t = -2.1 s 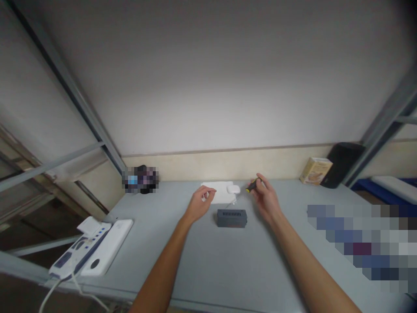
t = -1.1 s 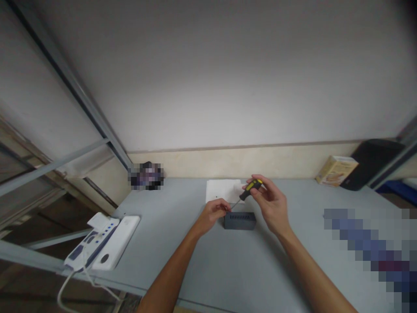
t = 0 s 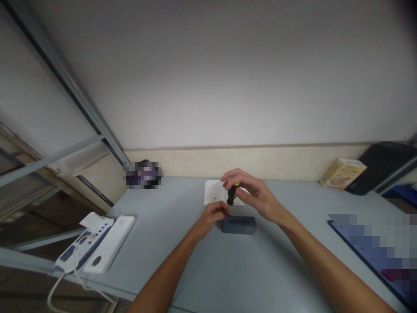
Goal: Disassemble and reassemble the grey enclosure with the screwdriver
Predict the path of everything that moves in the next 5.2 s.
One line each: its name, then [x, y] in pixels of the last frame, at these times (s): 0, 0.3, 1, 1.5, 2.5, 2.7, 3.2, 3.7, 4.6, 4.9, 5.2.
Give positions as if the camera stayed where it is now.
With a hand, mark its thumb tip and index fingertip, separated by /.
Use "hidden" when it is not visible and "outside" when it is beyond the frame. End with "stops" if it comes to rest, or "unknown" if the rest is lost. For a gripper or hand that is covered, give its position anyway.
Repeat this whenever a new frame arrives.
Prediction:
right hand: [234, 190]/[227, 192] [238, 188]/[228, 189] [240, 184]/[227, 189] [239, 193]/[227, 195] [233, 196]/[226, 196] [236, 197]/[223, 196] [232, 198]/[228, 197] [233, 192]/[222, 185] stops

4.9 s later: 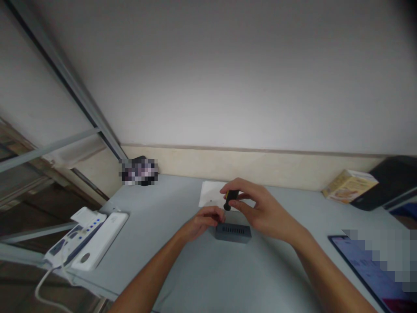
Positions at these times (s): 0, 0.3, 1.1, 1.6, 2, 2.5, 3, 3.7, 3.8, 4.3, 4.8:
grey metal enclosure: [233, 233] [233, 233] [233, 234] [233, 234] [235, 233] [235, 233] [235, 233] [234, 240] [237, 240] [240, 249] [238, 253]
black and yellow screwdriver: [229, 203] [228, 203] [227, 204] [228, 203] [230, 202] [238, 195] [242, 192] [278, 210] [274, 225] [271, 252] [269, 254]
left hand: [216, 227]/[221, 222] [217, 227]/[221, 221] [217, 226]/[221, 221] [216, 227]/[221, 221] [218, 226]/[221, 222] [210, 202]/[209, 205] [205, 200]/[207, 199] [225, 228]/[227, 221] [225, 220]/[227, 219] [233, 233]/[235, 221] [233, 231]/[228, 222]
right hand: [231, 201]/[221, 195] [231, 201]/[221, 195] [231, 203]/[220, 197] [231, 202]/[221, 197] [233, 200]/[223, 194] [241, 192]/[235, 185] [246, 189]/[238, 182] [274, 188]/[272, 182] [264, 200]/[263, 199] [256, 216]/[254, 217] [258, 214]/[258, 221]

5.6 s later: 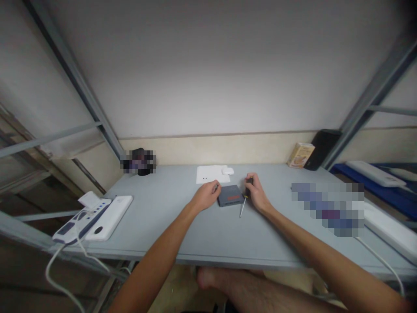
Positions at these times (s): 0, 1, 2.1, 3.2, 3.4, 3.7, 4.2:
black and yellow screwdriver: [246, 194] [247, 215] [248, 211] [248, 213] [255, 205] stops
left hand: [221, 187]/[221, 191] [225, 194]/[229, 193] [222, 194]/[227, 195] [224, 195]/[228, 196] [228, 195]/[231, 197] stops
right hand: [245, 183]/[248, 180] [252, 221]/[242, 215] [253, 217]/[245, 210] [255, 218]/[245, 211] [259, 211]/[251, 204] stops

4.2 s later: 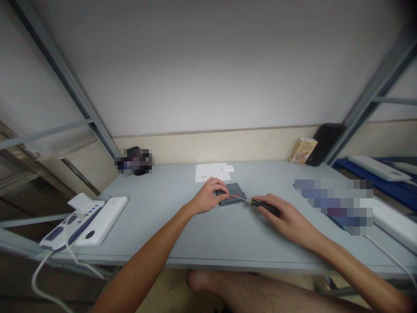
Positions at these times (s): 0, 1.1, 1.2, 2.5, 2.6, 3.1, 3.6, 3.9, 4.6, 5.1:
grey metal enclosure: [231, 195] [229, 194] [231, 194] [219, 198] [219, 199] [218, 198] [213, 199] stops
black and yellow screwdriver: [255, 203] [270, 206] [270, 206] [241, 178] [241, 174] [237, 174] stops
left hand: [230, 196]/[229, 196] [214, 181]/[216, 179] [224, 191]/[227, 183] [216, 188]/[222, 185] [220, 189]/[223, 185] [219, 187]/[224, 185] [213, 186]/[219, 185] stops
right hand: [260, 209]/[251, 201] [274, 208]/[267, 204] [274, 208]/[267, 204] [243, 176]/[243, 174] [245, 166]/[244, 169] [237, 164]/[240, 167] stops

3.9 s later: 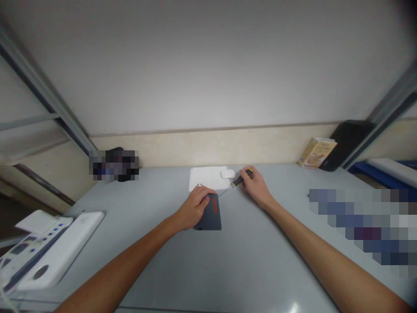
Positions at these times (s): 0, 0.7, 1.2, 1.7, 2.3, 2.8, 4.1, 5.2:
grey metal enclosure: [210, 213] [210, 213] [210, 213] [210, 213] [210, 213] [210, 212] [211, 217] [209, 223]
black and yellow screwdriver: [237, 182] [237, 183] [237, 183] [237, 183] [237, 183] [237, 182] [236, 181] [236, 167]
right hand: [240, 169]/[242, 173] [239, 169]/[241, 174] [238, 169]/[241, 173] [238, 169]/[241, 174] [238, 170]/[240, 174] [238, 169]/[240, 173] [237, 167]/[239, 170] [242, 155]/[245, 149]

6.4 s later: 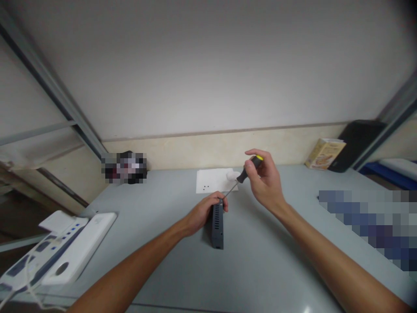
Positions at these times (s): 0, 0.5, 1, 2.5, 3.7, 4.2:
grey metal enclosure: [217, 225] [218, 226] [218, 226] [230, 219] [228, 224] [227, 224]
left hand: [220, 200]/[225, 206] [220, 200]/[226, 206] [221, 200]/[225, 206] [230, 197]/[234, 202] stops
right hand: [247, 162]/[246, 154] [242, 165]/[241, 158] [240, 166]/[238, 157] [240, 160]/[233, 154] [245, 160]/[240, 156] [249, 157]/[241, 153]

